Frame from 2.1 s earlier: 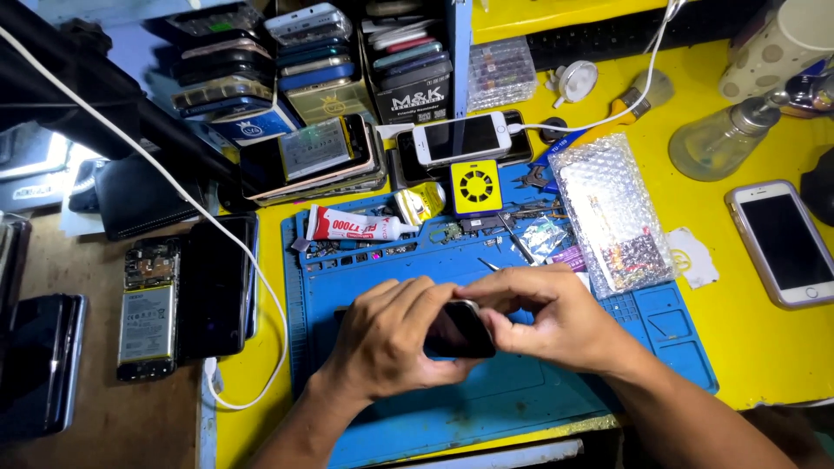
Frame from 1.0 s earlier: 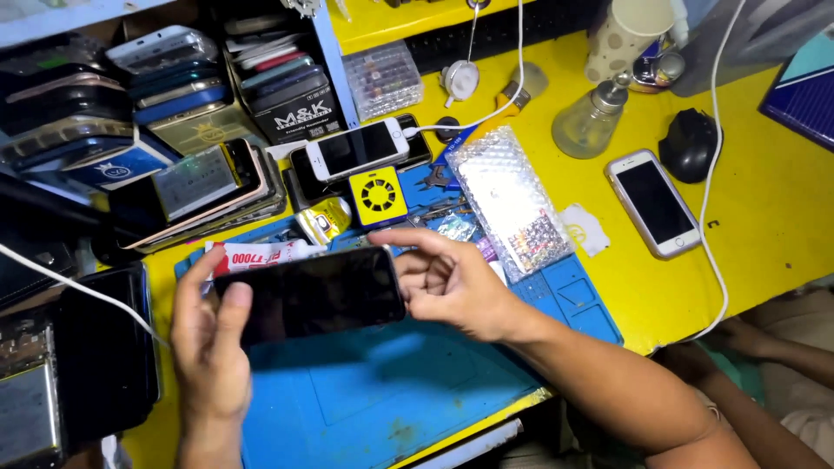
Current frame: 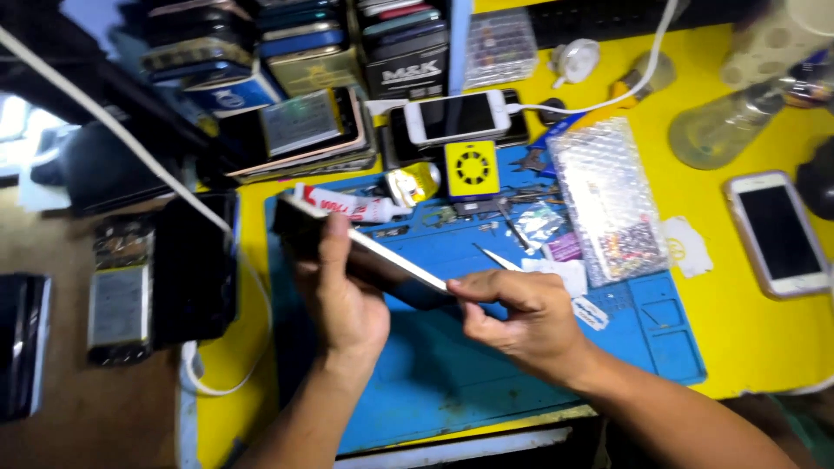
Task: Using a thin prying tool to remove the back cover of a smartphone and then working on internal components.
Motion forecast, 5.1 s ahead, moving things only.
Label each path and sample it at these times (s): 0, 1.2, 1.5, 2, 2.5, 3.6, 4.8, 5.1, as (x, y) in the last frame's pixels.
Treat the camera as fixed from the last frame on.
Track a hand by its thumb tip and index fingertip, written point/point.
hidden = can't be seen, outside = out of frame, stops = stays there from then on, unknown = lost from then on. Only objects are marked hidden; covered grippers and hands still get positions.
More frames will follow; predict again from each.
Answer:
black smartphone body: (367, 257) (419, 285) (441, 292) (444, 301) (416, 231) (424, 261) (450, 311) (458, 311)
gold phone back cover: (374, 245) (456, 270) (463, 283) (477, 305) (424, 230) (440, 254) (473, 266) (487, 271)
left hand: (339, 211)/(316, 203) (435, 254)/(419, 231) (461, 272)/(441, 242) (458, 273)/(436, 235) (429, 276)/(349, 160) (448, 318)/(410, 201) (456, 355)/(409, 279) (447, 360)/(419, 280)
right hand: (459, 300)/(454, 291) (461, 298)/(455, 277) (476, 289)/(480, 228) (489, 265)/(475, 239) (445, 327)/(432, 250) (459, 344)/(442, 259) (512, 301)/(510, 272) (526, 307)/(521, 281)

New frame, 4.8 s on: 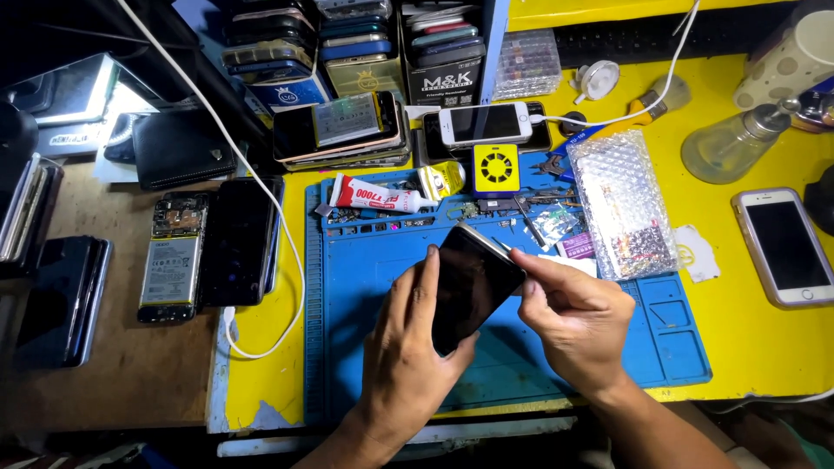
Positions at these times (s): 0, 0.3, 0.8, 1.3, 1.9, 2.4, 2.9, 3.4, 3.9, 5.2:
black smartphone body: (467, 287) (474, 289) (496, 296) (483, 321) (460, 326) (463, 320) (429, 337) (427, 340) (404, 359) (480, 379)
gold phone back cover: (490, 248) (502, 254) (528, 271) (509, 296) (469, 304) (499, 329) (464, 334) (447, 338) (441, 352) (424, 355)
left hand: (469, 331)/(433, 252) (460, 336)/(442, 253) (459, 334)/(472, 258) (461, 321)/(496, 286) (453, 323)/(490, 302) (465, 383)/(459, 279) (442, 361)/(451, 291) (425, 356)/(453, 322) (400, 345)/(435, 334) (431, 382)/(437, 347)
right hand: (524, 282)/(523, 254) (536, 290)/(533, 265) (560, 307)/(553, 288) (557, 346)/(542, 291) (542, 341)/(534, 317) (493, 345)/(511, 259) (494, 331)/(500, 253) (469, 347)/(476, 280) (464, 358)/(446, 332) (506, 394)/(502, 346)

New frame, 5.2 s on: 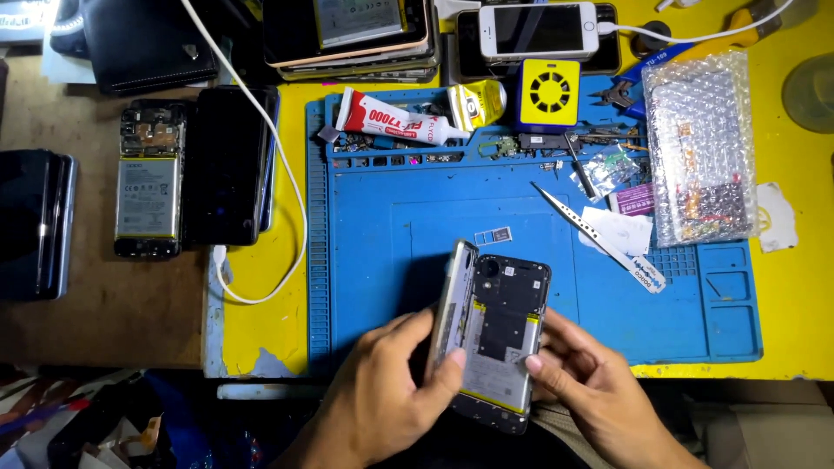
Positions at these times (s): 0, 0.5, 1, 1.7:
gold phone back cover: (450, 319) (439, 328) stops
small SIM card tray: (493, 237) (493, 237) (504, 231) (437, 326)
left hand: (459, 353)/(463, 309) (412, 349)/(405, 312) (506, 240)/(494, 235) (432, 328)/(431, 319)
right hand: (532, 361)/(528, 305) (564, 415)/(573, 340) (558, 423)/(574, 383) (530, 424)/(532, 386)

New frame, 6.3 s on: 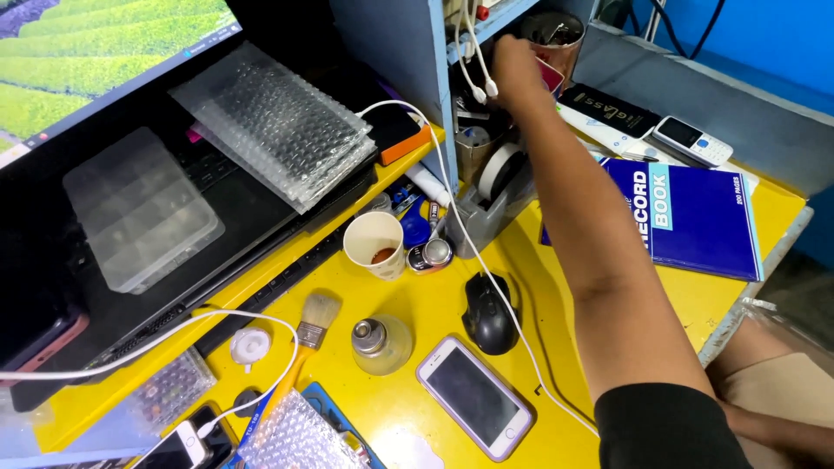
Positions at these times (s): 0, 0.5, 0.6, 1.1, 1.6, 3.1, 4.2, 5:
red precision screwdriver: hidden (538, 74) (522, 128) outside outside outside outside outside
right hand: (503, 83)/(498, 67) (549, 81)/(537, 79) (542, 116)/(532, 109) outside outside outside outside outside

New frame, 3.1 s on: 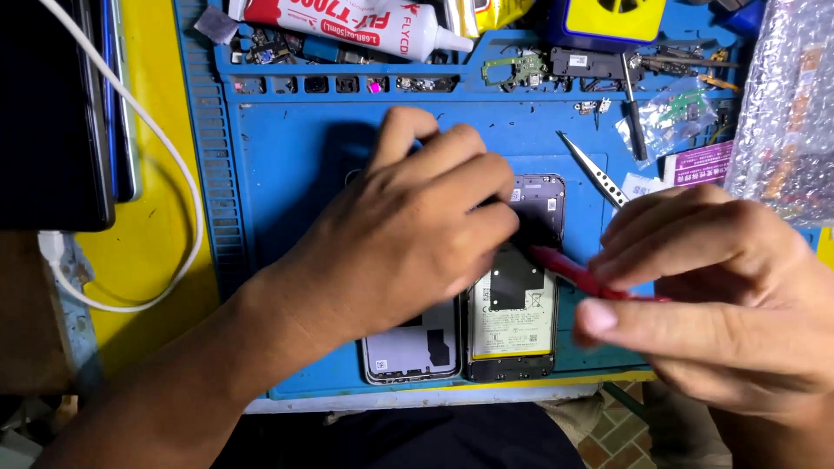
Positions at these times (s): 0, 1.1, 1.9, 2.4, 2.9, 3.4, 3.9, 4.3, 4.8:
black smartphone body: (515, 280) (520, 315) (515, 281) (515, 281) (515, 311) (517, 318) (515, 343) (509, 320) (511, 289)
red precision screwdriver: (584, 279) (604, 257) (653, 253) (623, 264) (631, 275) (648, 276) (691, 281) (627, 332) (567, 380)
left hand: (503, 216)/(477, 235) (526, 238)/(515, 266) (486, 214)/(458, 267) (419, 299)/(387, 323) (531, 224)/(515, 259) (554, 225)/(539, 258) (595, 251)/(577, 269) (586, 231)/(568, 256) (501, 195)/(486, 192)
right hand: (589, 313)/(593, 282) (661, 279)/(675, 251) (680, 258)/(735, 228) (646, 294)/(664, 250) (671, 313)/(690, 279) (688, 315)/(715, 286) (736, 300)/(775, 299) (513, 409)/(549, 317) (497, 386)/(510, 360)

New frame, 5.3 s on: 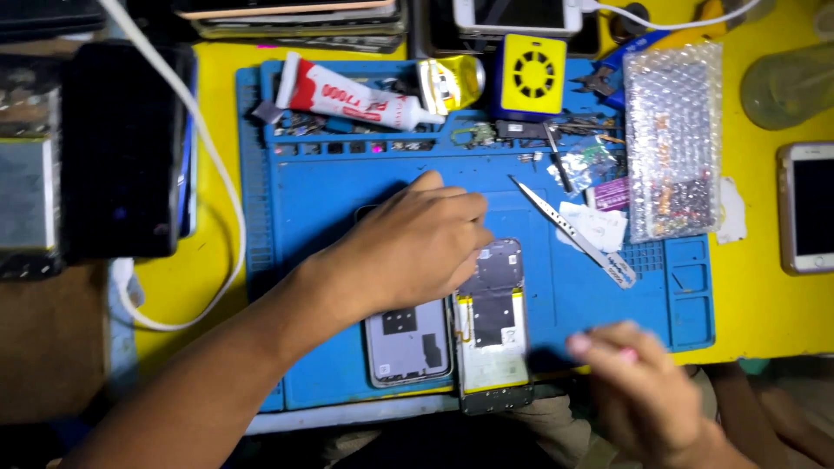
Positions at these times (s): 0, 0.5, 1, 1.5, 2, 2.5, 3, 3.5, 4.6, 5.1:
black smartphone body: (493, 326) (499, 317) (499, 310) (500, 310) (501, 316) (500, 316) (499, 320) stops
red precision screwdriver: (618, 352) (596, 240) (581, 234) (558, 227) (568, 236) (564, 235) (560, 235) (595, 246) (564, 241) (586, 262)
left hand: (474, 255)/(461, 260) (498, 253)/(508, 244) (495, 251)/(511, 247) (500, 254)/(488, 254) (492, 258)/(511, 248) (497, 257)/(505, 250) (506, 241)/(495, 255) (500, 241)/(501, 261) (507, 247)/(491, 245) (509, 248)/(499, 259)
right hand: (586, 368)/(570, 342) (587, 261)/(636, 202) (576, 253)/(617, 202) (570, 248)/(576, 217) (586, 255)/(583, 226) (585, 251)/(599, 212) (584, 266)/(599, 224) (612, 259)/(646, 218) (590, 260)/(578, 233) (598, 289)/(589, 267)

